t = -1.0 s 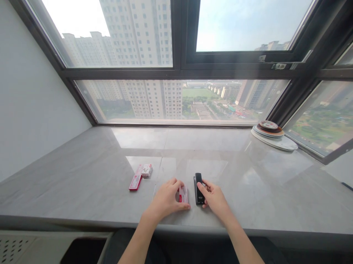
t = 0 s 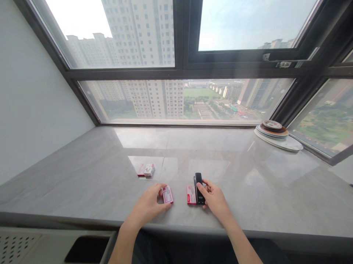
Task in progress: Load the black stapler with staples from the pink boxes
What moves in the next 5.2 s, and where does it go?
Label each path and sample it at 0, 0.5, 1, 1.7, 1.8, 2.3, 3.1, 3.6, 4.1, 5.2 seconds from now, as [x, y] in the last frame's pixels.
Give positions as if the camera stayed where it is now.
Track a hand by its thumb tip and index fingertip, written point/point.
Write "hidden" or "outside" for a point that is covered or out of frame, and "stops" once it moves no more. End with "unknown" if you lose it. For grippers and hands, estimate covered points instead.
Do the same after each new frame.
black stapler: [200, 188] [200, 189] [200, 190] [200, 189] [200, 189] [202, 189] [201, 189] [201, 188] [254, 178] [263, 179]
pink staple box: [168, 194] [192, 195] [258, 189] stops
pink staple box: [142, 171] [142, 171] [142, 174] [191, 193] [193, 194] [194, 193] [193, 193] [195, 194] [252, 184] [256, 183]
small white patterned box: [149, 170] [149, 170] [149, 170] [149, 170] [149, 170] [149, 170] [187, 179] [190, 178] [242, 168] [247, 170]
left hand: [170, 203]/[169, 187] [200, 212]/[198, 192] [142, 166]/[146, 163] [188, 204]/[192, 186] [193, 206]/[196, 186] [198, 207]/[194, 179] [185, 175]/[186, 178] [192, 179]/[189, 177] [244, 171]/[231, 163] [192, 194]/[192, 179]

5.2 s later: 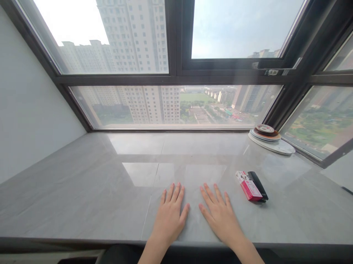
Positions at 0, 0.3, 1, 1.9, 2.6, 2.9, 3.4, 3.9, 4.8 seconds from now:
black stapler: [258, 186] [258, 186] [258, 186] [258, 186] [251, 186] [215, 190] [205, 192] [207, 194] [205, 195]
pink staple box: [255, 199] [255, 199] [255, 199] [255, 199] [255, 199] [255, 199] [255, 199] [255, 199] [181, 195]
pink staple box: [253, 197] [253, 197] [253, 197] [253, 197] hidden hidden hidden [160, 181] [158, 179]
pink staple box: [252, 190] [252, 190] [252, 190] [252, 190] [245, 191] [207, 194] [184, 193] [159, 177] [146, 199]
small white patterned box: [242, 177] [242, 177] [242, 177] [242, 177] [235, 177] [205, 180] [183, 183] [184, 177] [184, 177]
right hand: [201, 206]/[200, 188] [201, 206]/[200, 188] [201, 205]/[200, 187] [201, 205]/[200, 188] [248, 182]/[245, 183] [212, 185]/[211, 185] [202, 187]/[202, 188] [205, 189]/[205, 188] [204, 191]/[208, 187]

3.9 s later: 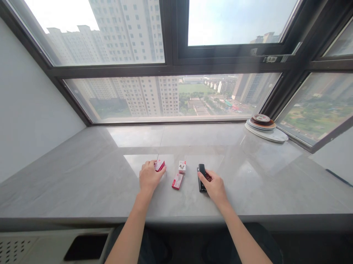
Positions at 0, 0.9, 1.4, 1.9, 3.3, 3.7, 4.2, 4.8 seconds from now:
black stapler: [202, 177] [201, 178] [187, 179] [198, 177] stops
pink staple box: [178, 181] [180, 178] [186, 192] [186, 192] [178, 191] [178, 192] [187, 190] [188, 189]
pink staple box: [159, 164] [149, 183] stops
left hand: [163, 166]/[159, 162] [185, 179]/[179, 170] [190, 200]/[191, 185] [183, 196]/[185, 182] [181, 198]/[183, 187] [180, 198]/[182, 190] [176, 188]/[176, 197] [184, 190]/[185, 182]
right hand: [201, 173]/[201, 173] [200, 175]/[204, 172] [185, 181]/[184, 175] [220, 169]/[213, 170] [181, 180]/[182, 179] [184, 193]/[182, 194] [197, 190]/[200, 197] [214, 177]/[213, 166]

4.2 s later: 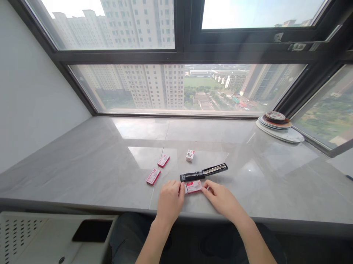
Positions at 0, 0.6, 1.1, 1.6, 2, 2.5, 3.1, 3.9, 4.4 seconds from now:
black stapler: [204, 174] [204, 173] [190, 172] [193, 172] [196, 174] [203, 175] [173, 172] [151, 164] [153, 164]
pink staple box: [193, 187] [194, 187] [194, 187] [161, 180] [165, 173] hidden hidden hidden [144, 170]
small white patterned box: [190, 155] [190, 155] [190, 155] [190, 155] [190, 155] [189, 154] [167, 164] [146, 157] [147, 157]
left hand: [182, 184]/[181, 193] [190, 187]/[192, 179] [190, 187]/[192, 183] [164, 180]/[162, 180] [168, 173]/[169, 168] [194, 163]/[194, 152] [167, 173]/[170, 162] [145, 163]/[150, 155] [142, 165]/[146, 158]
right hand: [204, 188]/[207, 195] [223, 175]/[221, 164] [188, 176]/[190, 172] [196, 174]/[194, 170] [199, 174]/[196, 167] [204, 173]/[204, 170] [173, 173]/[172, 168] [151, 167]/[150, 163] [196, 178]/[195, 166]

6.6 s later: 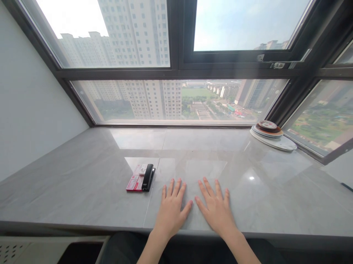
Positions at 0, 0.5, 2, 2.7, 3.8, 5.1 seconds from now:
black stapler: [148, 177] [148, 177] [148, 177] [148, 177] [184, 175] [200, 177]
pink staple box: [139, 184] [139, 184] [139, 184] [139, 184] [139, 184] [148, 185]
left hand: [190, 201]/[188, 184] [190, 201]/[188, 184] [189, 202]/[188, 185] [188, 202]/[187, 185] [182, 199]/[185, 192] [151, 193]/[151, 184]

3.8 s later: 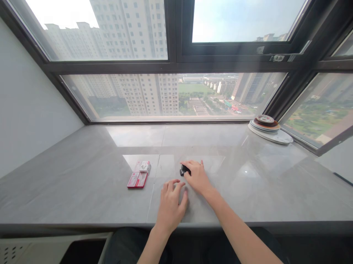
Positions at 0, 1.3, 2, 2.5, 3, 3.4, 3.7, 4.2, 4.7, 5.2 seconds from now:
black stapler: [185, 170] [201, 172] [201, 172] [201, 172] [201, 172] [201, 172] [203, 172] [203, 176] [203, 176] [195, 176]
pink staple box: [141, 180] [149, 181] [200, 192] [192, 192] [204, 193] [198, 196] stops
silver staple strip: hidden hidden hidden hidden [204, 197] [204, 197] [199, 190] [191, 180] hidden hidden
left hand: [185, 193]/[188, 186] [153, 189]/[152, 180] [192, 198]/[193, 185] [191, 199]/[193, 182] [190, 194]/[191, 184] [182, 185]/[185, 181] [186, 178]/[185, 172] [188, 185]/[187, 179] stops
right hand: [186, 171]/[180, 163] [220, 191]/[215, 188] [206, 188]/[209, 196] [197, 191]/[197, 194] [210, 197]/[208, 188] [200, 199]/[196, 188] [194, 194]/[192, 194] [192, 179]/[189, 178] [199, 185]/[198, 184] [201, 174]/[201, 170]

